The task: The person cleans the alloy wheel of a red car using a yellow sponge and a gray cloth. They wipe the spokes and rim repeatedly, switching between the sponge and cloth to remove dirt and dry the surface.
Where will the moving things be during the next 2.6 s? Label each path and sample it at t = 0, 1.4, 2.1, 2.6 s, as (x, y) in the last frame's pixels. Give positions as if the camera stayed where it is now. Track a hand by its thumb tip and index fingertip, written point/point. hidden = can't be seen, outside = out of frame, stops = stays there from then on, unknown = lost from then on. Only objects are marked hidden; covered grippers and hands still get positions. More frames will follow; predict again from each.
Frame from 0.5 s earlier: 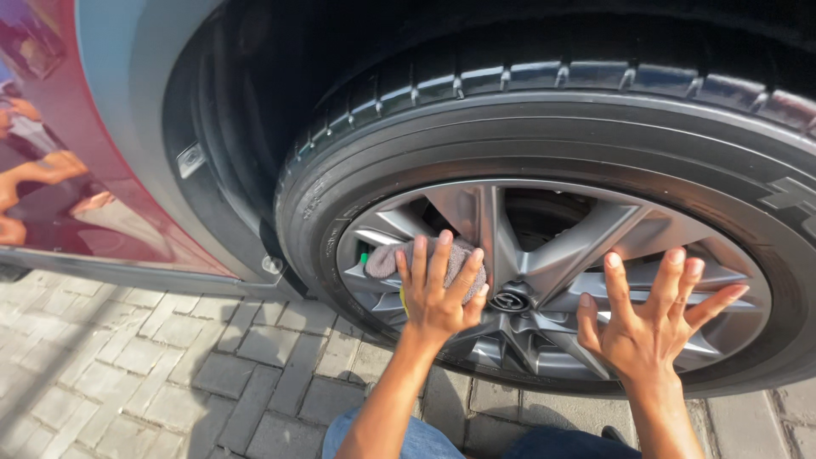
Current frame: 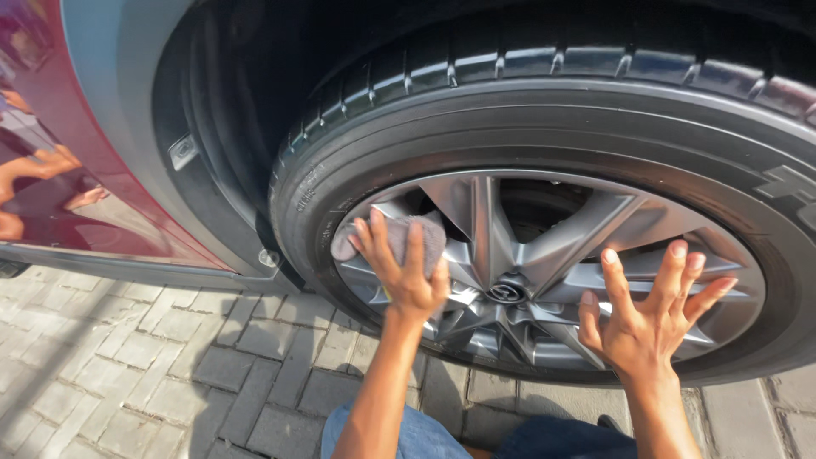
left hand: (445, 269)/(429, 230) (452, 270)/(435, 235) (440, 261)/(411, 230) (458, 264)/(440, 234)

